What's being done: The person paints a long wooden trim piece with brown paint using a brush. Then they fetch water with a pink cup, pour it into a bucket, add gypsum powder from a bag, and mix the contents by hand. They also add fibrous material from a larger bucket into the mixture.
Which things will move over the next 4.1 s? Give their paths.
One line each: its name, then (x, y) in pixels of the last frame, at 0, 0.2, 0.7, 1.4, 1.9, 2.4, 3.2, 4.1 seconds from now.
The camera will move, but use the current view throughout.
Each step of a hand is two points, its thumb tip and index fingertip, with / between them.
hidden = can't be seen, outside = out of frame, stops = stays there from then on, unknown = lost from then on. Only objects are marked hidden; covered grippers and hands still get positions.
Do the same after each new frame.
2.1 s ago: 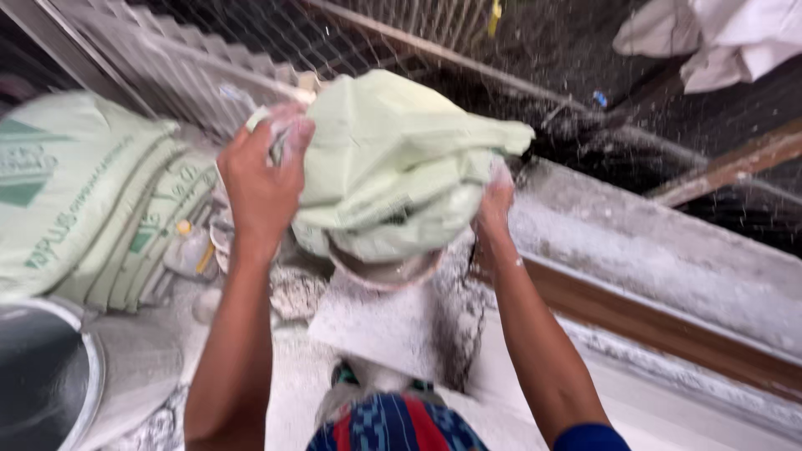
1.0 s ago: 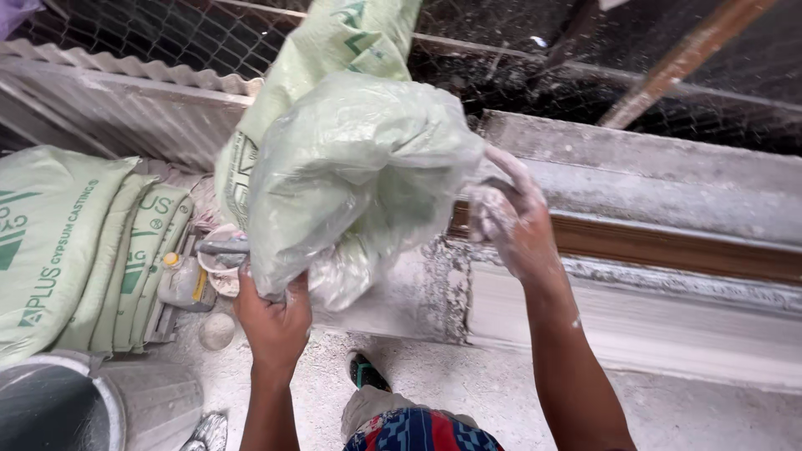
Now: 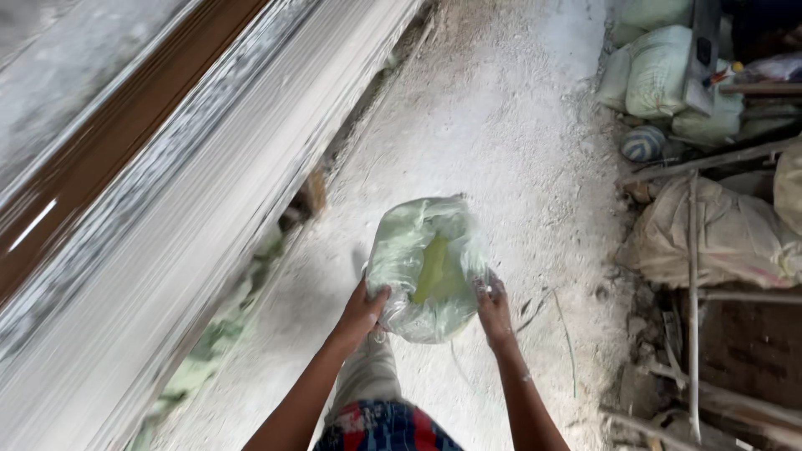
empty green plastic sack: (426, 267) (417, 180) hidden hidden hidden hidden hidden hidden
left hand: (393, 279)/(386, 266) (395, 199)/(389, 196) (332, 101)/(323, 108) (342, 230)/(339, 242) (297, 363)/(292, 362) outside outside outside
right hand: (471, 267)/(479, 253) (446, 189)/(455, 171) (411, 123)/(407, 132) (365, 160)/(359, 170) (269, 315)/(267, 321) outside outside outside

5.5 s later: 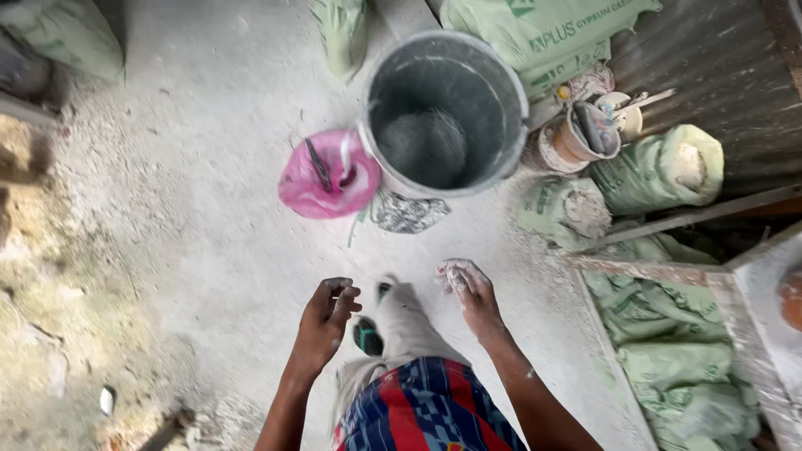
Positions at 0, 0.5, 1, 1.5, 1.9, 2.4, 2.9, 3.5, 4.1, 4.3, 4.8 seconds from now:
open green sack of gypsum powder: (341, 35) (341, 35) (341, 35) (347, 10) (345, 5) outside outside hidden hidden hidden hidden
handful of white gypsum powder: hidden hidden hidden hidden hidden outside (350, 79) (473, 407) (775, 411) outside outside
left hand: (352, 289)/(353, 284) (255, 115)/(263, 119) outside (320, 19)/(320, 13) (318, 15)/(317, 13) outside (315, 88)/(322, 96) (489, 357)/(501, 390) (765, 353)/(801, 382) outside outside
right hand: (454, 273)/(445, 269) (347, 159)/(341, 157) outside outside (340, 2)/(330, 1) outside (379, 85)/(369, 63) (504, 431)/(517, 412) outside outside outside

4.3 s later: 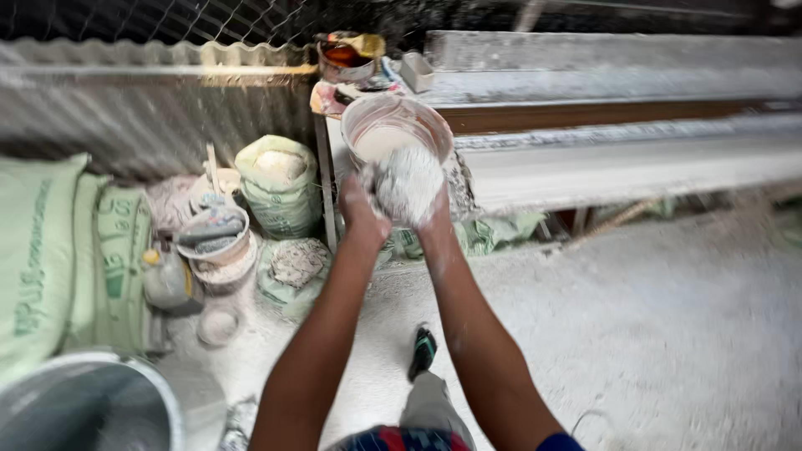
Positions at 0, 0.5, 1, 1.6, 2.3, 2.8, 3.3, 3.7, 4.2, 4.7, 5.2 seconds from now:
orange plaster-coated mixing bucket: (396, 132) (396, 132) (396, 132) (396, 132) (379, 153) (379, 156) (381, 156) (380, 155) (379, 157) (378, 152) hidden
handful of white gypsum powder: (409, 183) (393, 163) hidden hidden hidden hidden hidden hidden hidden hidden hidden
left hand: (352, 175)/(376, 163) (354, 128)/(363, 145) (368, 121)/(366, 126) (370, 130)/(365, 144) (353, 196)/(340, 209) (365, 193)/(352, 211) (366, 195)/(349, 212) (343, 184)/(318, 205) (339, 185)/(329, 204) (319, 246)/(329, 254) (253, 387)/(237, 400)
right hand: (406, 155)/(391, 152) (377, 136)/(381, 146) (386, 144)/(385, 138) (392, 142)/(389, 131) (385, 186)/(387, 189) (394, 143)/(382, 138) (397, 158)/(377, 150) (383, 151)/(367, 146) (401, 149)/(399, 145) (378, 149)/(368, 140) (269, 307)/(262, 306)

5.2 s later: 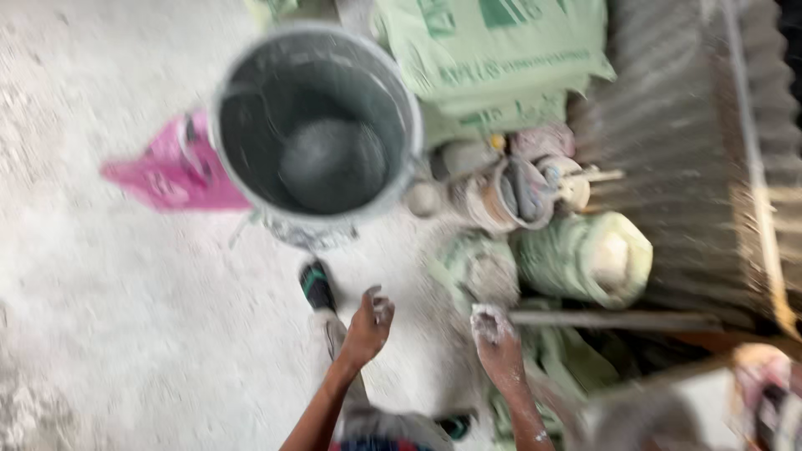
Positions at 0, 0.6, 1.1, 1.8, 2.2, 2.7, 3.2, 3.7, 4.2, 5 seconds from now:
bunch of white fiber strands: hidden (341, 156) (360, 188) (350, 128) (319, 102) (324, 94) (329, 76) (313, 22) (327, 32) (330, 32)
left hand: (396, 305)/(383, 285) (360, 176)/(342, 151) (372, 214)/(383, 186) (339, 142)/(340, 127) (333, 124)/(327, 105) (322, 97)/(318, 90) (319, 85)/(321, 79) (304, 45)/(307, 37) (308, 22)/(315, 10) (329, 57)/(327, 39)
right hand: (480, 321)/(480, 309) (442, 233)/(443, 227) (474, 268)/(471, 262) (448, 224)/(442, 223) (391, 179)/(388, 183) (391, 166)/(392, 164) (359, 93)/(354, 58) (365, 65)/(368, 36) (394, 30)/(386, 20) (374, 49)/(381, 30)

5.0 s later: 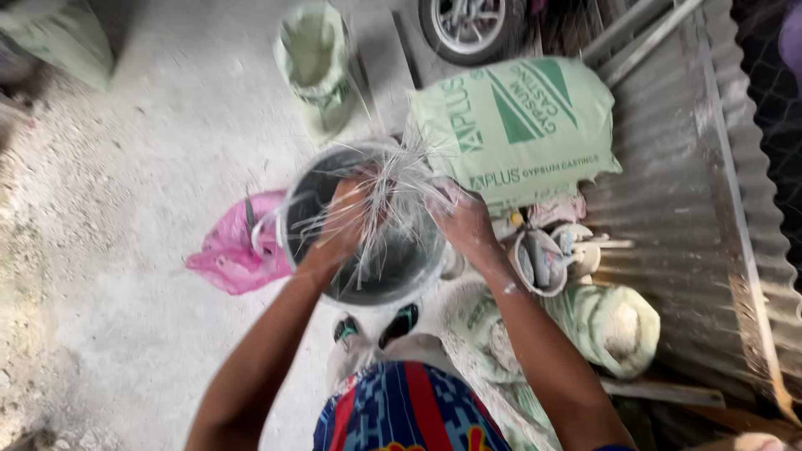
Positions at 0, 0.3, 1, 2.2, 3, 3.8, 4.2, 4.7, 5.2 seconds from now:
left hand: (390, 209)/(388, 194) (387, 197)/(388, 178) (390, 187)/(393, 168) outside outside outside outside outside outside
right hand: (425, 206)/(430, 187) (429, 194)/(435, 182) (426, 194)/(430, 173) outside outside outside outside outside outside

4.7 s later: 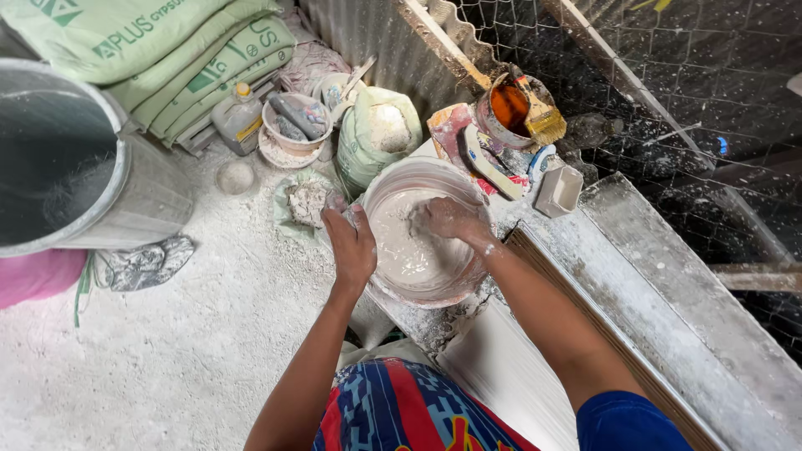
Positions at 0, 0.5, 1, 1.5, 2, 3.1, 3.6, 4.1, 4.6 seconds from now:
right hand: (412, 216)/(414, 205) (387, 239)/(411, 217) (399, 222)/(408, 218) (389, 243)/(395, 246) (413, 239)/(417, 241) (394, 251)/(394, 248) (414, 251)/(416, 243) (400, 239)/(405, 237) (398, 246)/(406, 249)

